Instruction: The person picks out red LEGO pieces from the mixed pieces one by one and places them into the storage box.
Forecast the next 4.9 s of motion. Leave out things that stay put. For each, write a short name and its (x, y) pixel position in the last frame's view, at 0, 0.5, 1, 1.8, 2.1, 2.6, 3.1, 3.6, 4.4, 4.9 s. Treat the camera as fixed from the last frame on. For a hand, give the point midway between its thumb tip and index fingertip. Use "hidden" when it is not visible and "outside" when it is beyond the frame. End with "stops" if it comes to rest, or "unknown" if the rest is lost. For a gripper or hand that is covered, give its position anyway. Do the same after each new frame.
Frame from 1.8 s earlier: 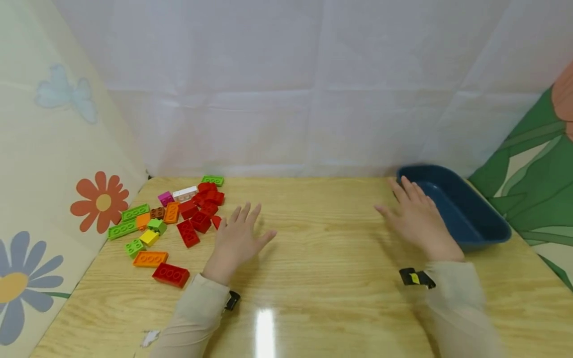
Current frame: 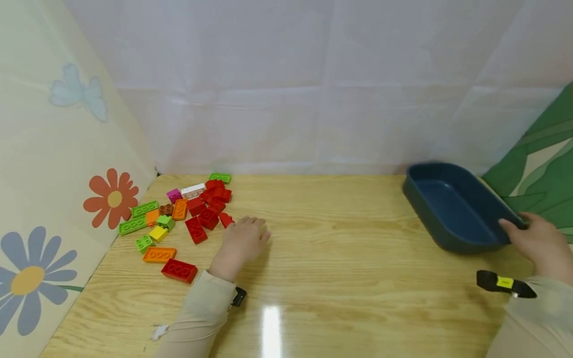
dark blue storage box: (460, 207) hidden hidden (354, 198) (342, 198) (331, 196) stops
small red sloped brick: (226, 220) (226, 220) (226, 220) (226, 220) (226, 220) (227, 221) (228, 222) (230, 223) (254, 216) (283, 210)
left hand: (279, 228) (280, 227) (280, 226) (283, 226) (282, 226) (258, 221) (242, 219) (243, 222) (272, 218) (299, 212)

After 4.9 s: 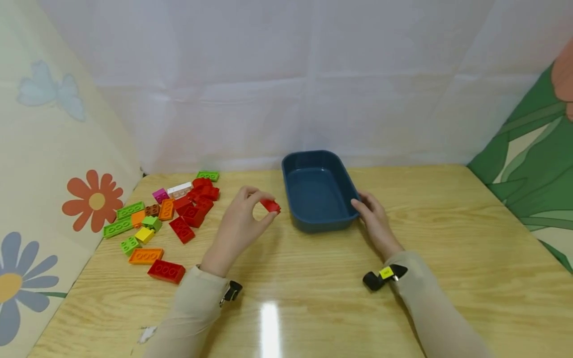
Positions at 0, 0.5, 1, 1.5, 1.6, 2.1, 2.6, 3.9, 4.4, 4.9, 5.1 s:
small red sloped brick: (270, 206) (297, 193) (307, 194) (308, 200) (308, 201) (305, 206) stops
long red 2x4 brick: (167, 271) (167, 271) (167, 271) (167, 271) (167, 271) (167, 271) (167, 271) (170, 268) (177, 268) (185, 255) (190, 254)
left hand: (287, 207) (311, 194) (323, 196) (324, 200) (324, 201) (310, 193) (249, 219) (194, 276) (193, 273) (202, 260) (207, 259)

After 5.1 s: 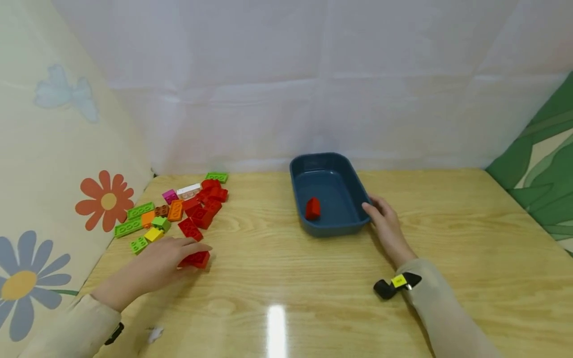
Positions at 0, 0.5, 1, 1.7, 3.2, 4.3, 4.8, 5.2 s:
long red 2x4 brick: (195, 259) (208, 235) (234, 218) (274, 199) (335, 200) (342, 214) (336, 218) (336, 218)
left hand: (214, 261) (229, 238) (258, 221) (294, 201) (352, 201) (357, 216) (358, 211) (355, 207)

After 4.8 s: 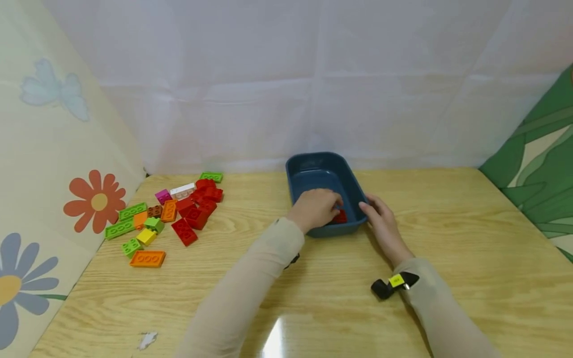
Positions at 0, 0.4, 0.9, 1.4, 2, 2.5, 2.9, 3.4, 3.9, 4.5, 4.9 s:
red square brick: (197, 219) (197, 219) (197, 219) (197, 219) (197, 219) (197, 219) (197, 219) (195, 219) (197, 219) (200, 216) (211, 215)
left hand: (354, 210) (351, 206) (336, 213) (303, 229) (262, 242) (232, 237) (218, 227) (214, 219) (214, 220) (216, 218) (229, 215)

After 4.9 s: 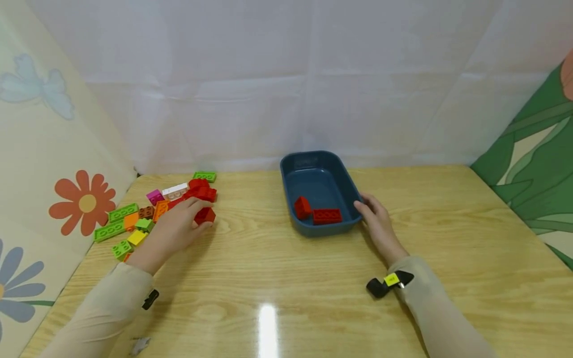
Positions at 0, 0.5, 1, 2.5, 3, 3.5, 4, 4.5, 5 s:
red square brick: (205, 216) (230, 208) (244, 199) (287, 165) (294, 176) (298, 184) (301, 190) (302, 194) (298, 194)
left hand: (224, 215) (248, 209) (261, 200) (305, 165) (311, 176) (315, 184) (314, 189) (316, 194) (314, 189)

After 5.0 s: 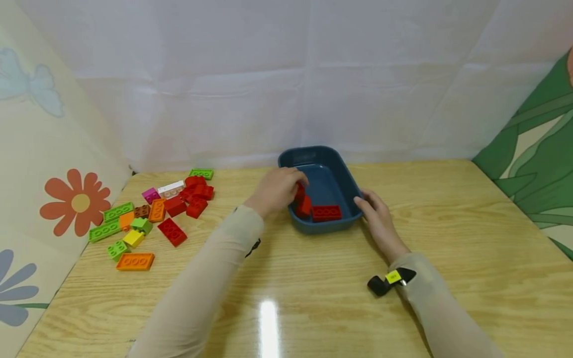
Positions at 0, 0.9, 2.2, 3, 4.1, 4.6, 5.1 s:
red rectangular brick: (172, 232) (172, 232) (172, 232) (175, 234) (187, 228) (213, 222) (241, 210)
left hand: (314, 185) (277, 198) (200, 229) (194, 237) (207, 231) (231, 223) (258, 211)

